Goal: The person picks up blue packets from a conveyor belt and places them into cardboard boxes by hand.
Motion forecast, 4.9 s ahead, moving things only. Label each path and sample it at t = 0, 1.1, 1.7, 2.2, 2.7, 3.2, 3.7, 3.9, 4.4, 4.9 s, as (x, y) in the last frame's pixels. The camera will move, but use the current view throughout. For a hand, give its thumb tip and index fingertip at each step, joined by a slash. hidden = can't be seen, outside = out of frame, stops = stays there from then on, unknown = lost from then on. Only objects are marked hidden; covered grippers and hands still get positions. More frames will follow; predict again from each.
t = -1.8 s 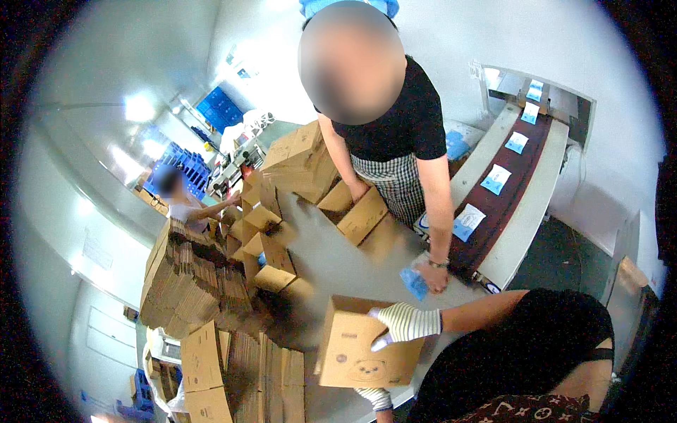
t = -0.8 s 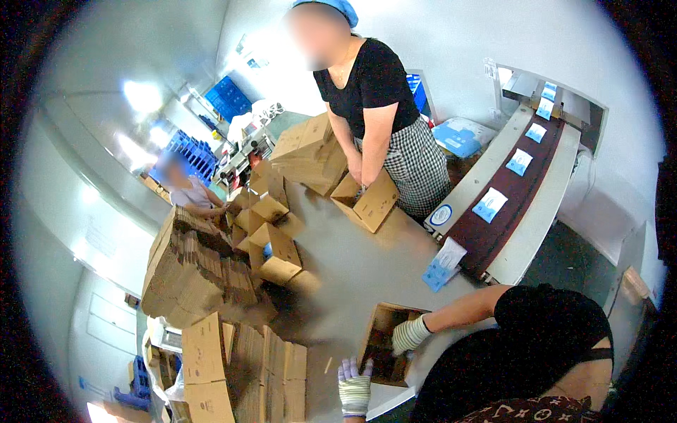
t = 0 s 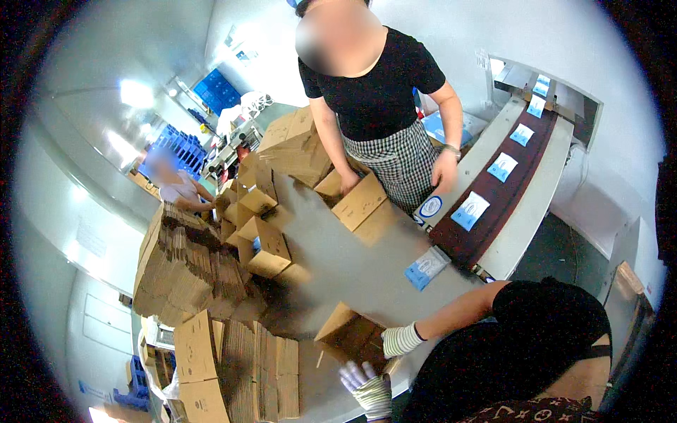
bunch of blue packets: hidden hidden (421, 265) (421, 265) (421, 265) (421, 265) (421, 265) (421, 265) (426, 274) (418, 309)
left hand: (386, 377)/(370, 368) (393, 365)/(383, 372) (393, 365)/(383, 368) (394, 364)/(383, 367) (391, 365)/(382, 367) (391, 365)/(382, 367) (387, 373)/(380, 373) (386, 376)/(380, 376) (387, 374)/(382, 374) (385, 367)/(379, 365)
right hand: (395, 355)/(395, 351) (391, 358)/(393, 353) (399, 361)/(395, 354) (397, 361)/(394, 354) (396, 359)/(394, 353) (393, 361)/(393, 354) (389, 359)/(380, 350) (401, 298)/(397, 292) (433, 268)/(432, 260) (424, 317)/(421, 303)

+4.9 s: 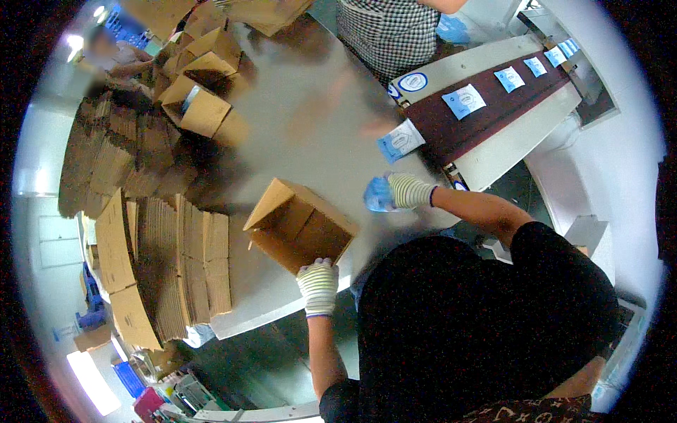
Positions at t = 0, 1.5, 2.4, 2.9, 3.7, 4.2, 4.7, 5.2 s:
bunch of blue packets: (382, 195) (328, 248) stops
bunch of blue packets: (401, 141) (401, 141) (388, 152) (383, 204) (303, 238) (309, 234) stops
left hand: (336, 269)/(328, 267) (346, 268)/(338, 265) (333, 272)/(329, 269) (336, 270)/(329, 269) (343, 274)/(341, 273) stops
right hand: (387, 208)/(384, 190) (399, 193)/(391, 179) (386, 138)/(382, 130) (393, 205)/(383, 191) (305, 240)/(293, 230) (340, 263)/(312, 237) (401, 161)/(402, 148) (391, 141)/(387, 125)

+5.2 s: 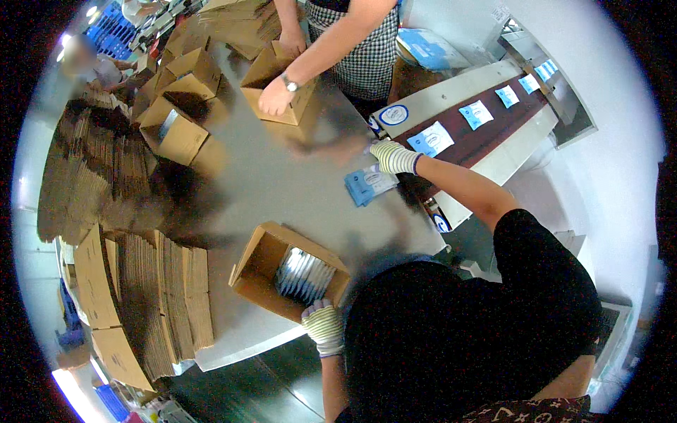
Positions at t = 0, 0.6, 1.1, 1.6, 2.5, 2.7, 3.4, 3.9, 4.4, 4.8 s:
brown cardboard box: (290, 273) (290, 276) (289, 273) (290, 277) (187, 141) stops
brown cardboard box: (106, 312) (106, 312) (106, 312) (106, 312) (106, 312) (106, 312) (94, 309) (65, 326) (276, 289) (343, 286)
bunch of blue packets: (369, 184) (371, 189) (371, 247) (286, 324) (170, 147) stops
left hand: (335, 307)/(328, 305) (333, 307)/(327, 307) (332, 306)/(325, 304) (331, 311)/(329, 309) (186, 221)/(164, 204) (149, 271)/(127, 258) (145, 379)/(129, 369) (128, 412)/(109, 412) (204, 395)/(193, 384) (280, 338)/(284, 338)
right hand: (375, 170)/(370, 153) (378, 193)/(368, 175) (375, 246)/(367, 239) (300, 300)/(279, 300) (348, 276)/(341, 261) (371, 278)/(363, 265) (357, 132)/(330, 127) (330, 243)/(317, 228) (336, 173)/(319, 156) (365, 205)/(373, 190)

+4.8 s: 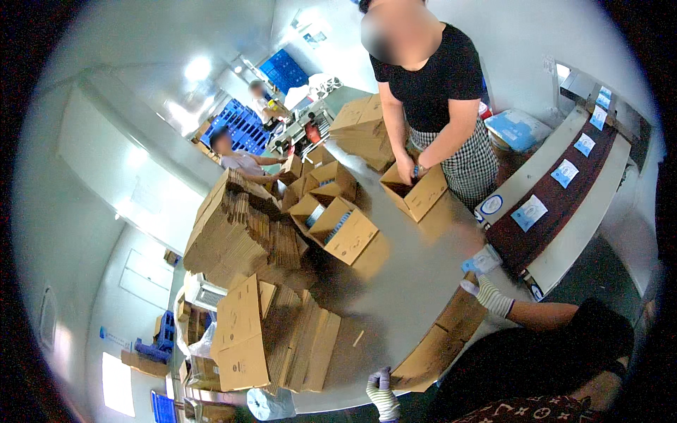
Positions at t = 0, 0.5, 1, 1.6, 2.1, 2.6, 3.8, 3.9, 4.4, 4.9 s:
brown cardboard box: (439, 338) (427, 336) (423, 346) (422, 348) (408, 323) (393, 345) (391, 332) stops
left hand: (383, 372)/(386, 373) (372, 377)/(372, 377) (400, 378)/(393, 375) (429, 353)/(426, 348) (396, 354)/(393, 346) (395, 381)/(394, 370) (415, 368)/(409, 368) stops
right hand: (462, 285)/(468, 275) (438, 295)/(453, 279) (431, 335)/(436, 306) (444, 314)/(443, 302) (418, 337)/(414, 315) (420, 356)/(411, 350) (425, 352)/(429, 351) stops

